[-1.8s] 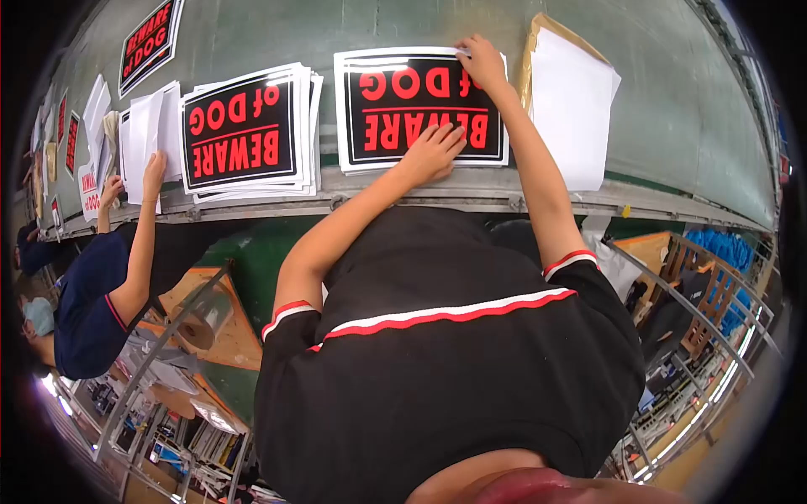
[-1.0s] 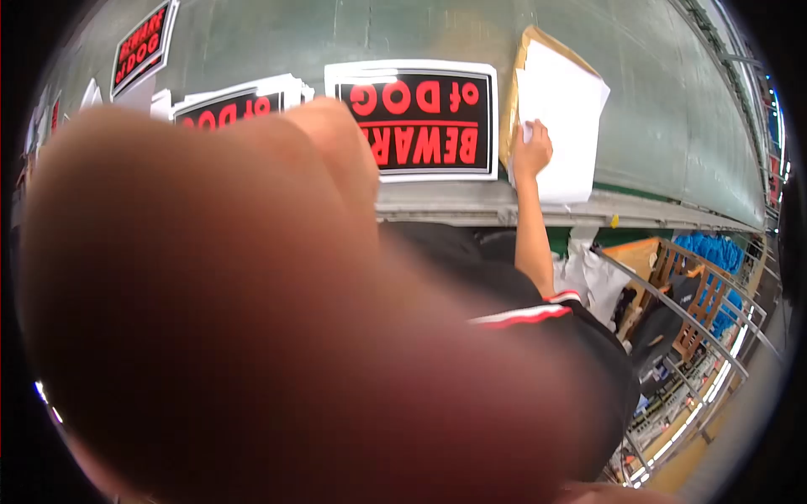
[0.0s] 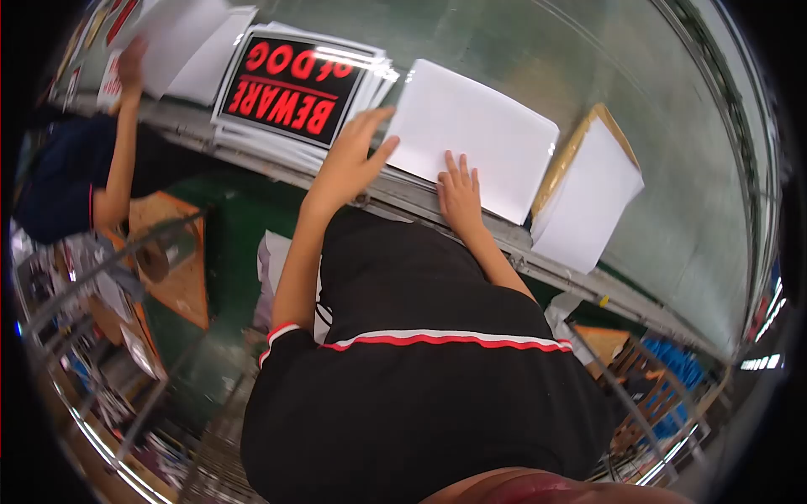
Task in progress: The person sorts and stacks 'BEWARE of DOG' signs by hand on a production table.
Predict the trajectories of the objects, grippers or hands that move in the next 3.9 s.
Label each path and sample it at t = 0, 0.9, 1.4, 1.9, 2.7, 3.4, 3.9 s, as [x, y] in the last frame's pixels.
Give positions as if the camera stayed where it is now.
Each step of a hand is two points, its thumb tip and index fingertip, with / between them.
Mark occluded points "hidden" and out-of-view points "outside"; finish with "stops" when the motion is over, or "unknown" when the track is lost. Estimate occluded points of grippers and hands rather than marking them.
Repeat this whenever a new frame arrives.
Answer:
BEWARE of DOG sign: [290, 86] [347, 130] [477, 140] [471, 143] [475, 146] stops
white paper sheet: [472, 139] [496, 147] hidden hidden hidden hidden hidden
white paper sheet: [589, 195] [589, 195] [589, 195] [589, 195] [589, 195] [599, 198] [515, 159]
left hand: [394, 141]/[390, 108] [425, 213]/[417, 179] [395, 127]/[385, 106] [406, 130]/[395, 109] [413, 134]/[400, 111] [390, 146]/[384, 118] [356, 143]/[337, 112]
right hand: [437, 187]/[442, 178] [428, 151]/[439, 132] [534, 189]/[545, 172] [525, 190]/[537, 173] [535, 181]/[552, 170] [562, 192]/[566, 186] [469, 189]/[465, 181]

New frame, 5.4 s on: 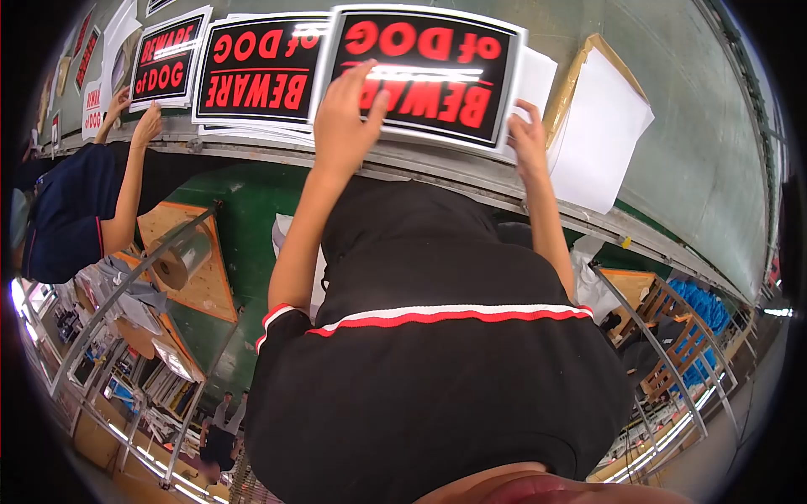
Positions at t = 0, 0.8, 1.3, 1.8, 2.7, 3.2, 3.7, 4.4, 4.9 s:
BEWARE of DOG sign: [419, 78] [477, 84] [473, 84] [468, 88] [477, 85] [483, 82] [468, 82] [468, 82] hidden
white paper sheet: [600, 131] [600, 131] [600, 131] [600, 131] [600, 131] [600, 131] [605, 129] [520, 92] [458, 84]
left hand: [387, 93]/[373, 63] [399, 137]/[386, 83] [395, 138]/[382, 80] [396, 137]/[381, 80] [516, 164]/[532, 157] [525, 162]/[532, 160] [530, 163]/[546, 159] [337, 104]/[314, 78] [349, 107]/[335, 81]
right hand: [506, 119]/[510, 103] [510, 43]/[515, 31] [430, 27]/[445, 18] [423, 29]/[421, 17] [522, 42]/[516, 39] [519, 45]/[514, 40] [571, 101]/[588, 98] [495, 121]/[496, 116] [453, 137]/[446, 130]

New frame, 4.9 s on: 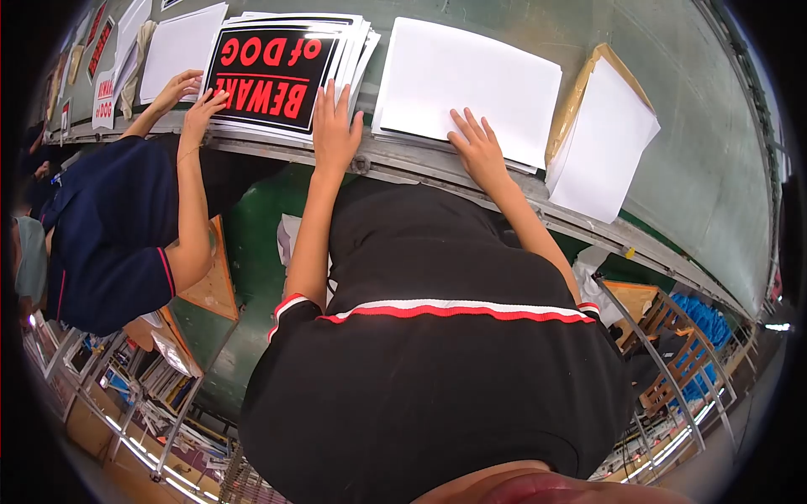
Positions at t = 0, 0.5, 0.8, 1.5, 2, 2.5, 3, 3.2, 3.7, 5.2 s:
BEWARE of DOG sign: hidden [330, 70] [283, 73] [359, 91] [485, 101] [476, 100] [478, 100] [478, 100] [478, 100] hidden
BEWARE of DOG sign: hidden hidden hidden [284, 67] [284, 67] [284, 67] [284, 67] [284, 67] [287, 68] [470, 104]
white paper sheet: [604, 141] [604, 141] [604, 141] [604, 141] [604, 141] [604, 141] [604, 141] [603, 144] [527, 89] hidden
left hand: [359, 111]/[347, 85] [356, 114]/[341, 89] [347, 116]/[341, 87] [431, 148]/[425, 113] [394, 94]/[377, 76] [402, 100]/[390, 75] [397, 96]/[386, 73] [353, 97]/[326, 75] [347, 107]/[325, 84] [455, 114]/[443, 88]
right hand: [460, 145]/[454, 137] [442, 153]/[439, 129] [428, 141]/[422, 123] [432, 106]/[446, 89] [548, 136]/[555, 119] [547, 126]/[570, 115] [583, 128]/[602, 122] [576, 141]/[589, 134] [509, 127]/[511, 118] [530, 135]/[535, 118]

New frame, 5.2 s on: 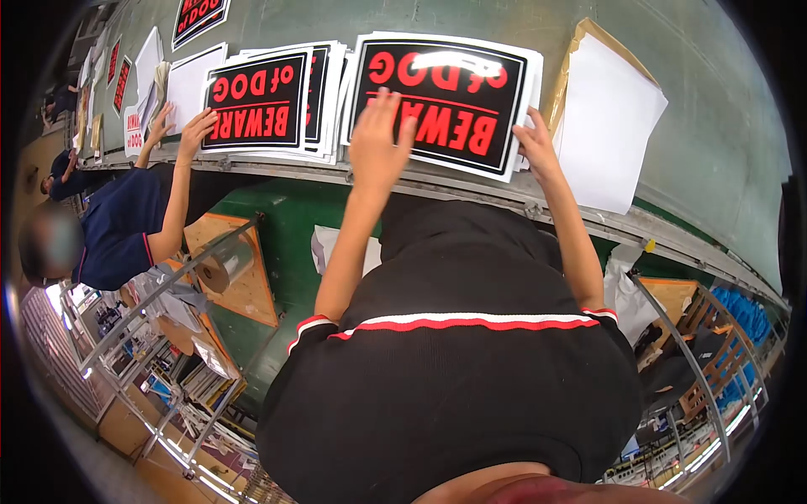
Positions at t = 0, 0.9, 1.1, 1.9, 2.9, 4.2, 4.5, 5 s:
BEWARE of DOG sign: [439, 105] [454, 98] [454, 98] hidden hidden hidden hidden hidden
BEWARE of DOG sign: [318, 94] [281, 95] [282, 96] [360, 98] [471, 96] [465, 98] stops
white paper sheet: [609, 123] [609, 125] [609, 127] [480, 93] [459, 30] hidden hidden hidden
left hand: [410, 118]/[396, 95] [338, 126]/[322, 105] [337, 126]/[325, 106] [411, 135]/[408, 112] [400, 154]/[370, 114] [394, 149]/[374, 112] [392, 147]/[367, 110] [381, 119]/[357, 88]
right hand: [513, 126]/[520, 108] [562, 124]/[575, 116] [563, 119]/[568, 113] [445, 124]/[441, 107] [479, 53]/[488, 31] [415, 44]/[418, 31] [406, 43]/[409, 30] [492, 45]/[505, 26]

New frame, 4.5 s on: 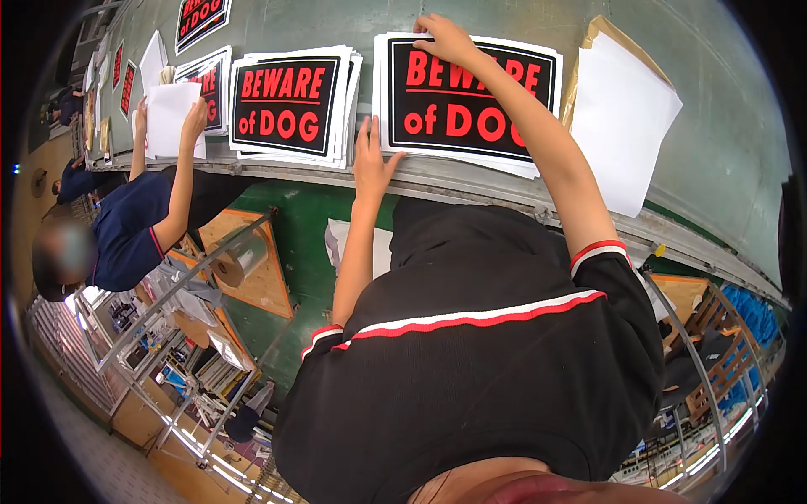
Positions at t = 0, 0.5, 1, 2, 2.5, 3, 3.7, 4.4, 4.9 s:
left hand: [402, 152]/[375, 116] [390, 125]/[364, 94] [389, 65]/[366, 51] [529, 52]/[533, 48] [530, 51]/[536, 50] [532, 50]/[538, 50] [397, 39]/[405, 30] [394, 40]/[395, 22] [378, 58]/[361, 41]
right hand: [413, 44]/[416, 31] [502, 47]/[515, 28] [548, 89]/[564, 77] [515, 173]/[510, 146] [513, 168]/[509, 141] [511, 168]/[508, 142] [403, 153]/[393, 129] [401, 151]/[392, 127] [546, 83]/[566, 70]

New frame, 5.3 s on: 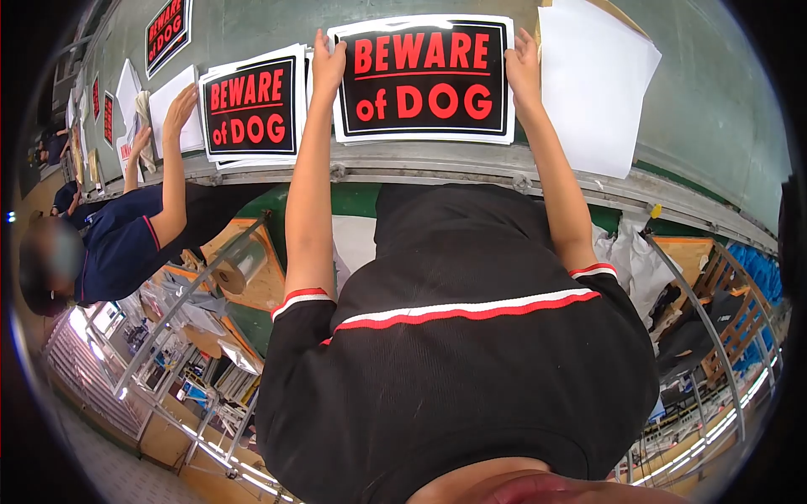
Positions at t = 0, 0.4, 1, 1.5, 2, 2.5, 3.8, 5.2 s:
BEWARE of DOG sign: [250, 107] [250, 107] [250, 107] [250, 107] [250, 107] [250, 107] [250, 107] [423, 72]
white paper sheet: [595, 86] [595, 86] [595, 86] [595, 86] [595, 86] [590, 85] [403, 77] hidden
left hand: [341, 43]/[318, 31] [342, 53]/[321, 46] [470, 12]/outside [475, 16]/[471, 15] [475, 30]/[481, 13] [488, 400]/[508, 403] [353, 154]/[369, 123] [349, 110]/[333, 95]
right hand: [507, 51]/[521, 31] [505, 62]/[517, 42] [492, 151]/[485, 120] [491, 140]/[485, 116] [489, 130]/[493, 97] [539, 93]/[555, 79] [423, 142]/[411, 135] [501, 86]/[510, 63]

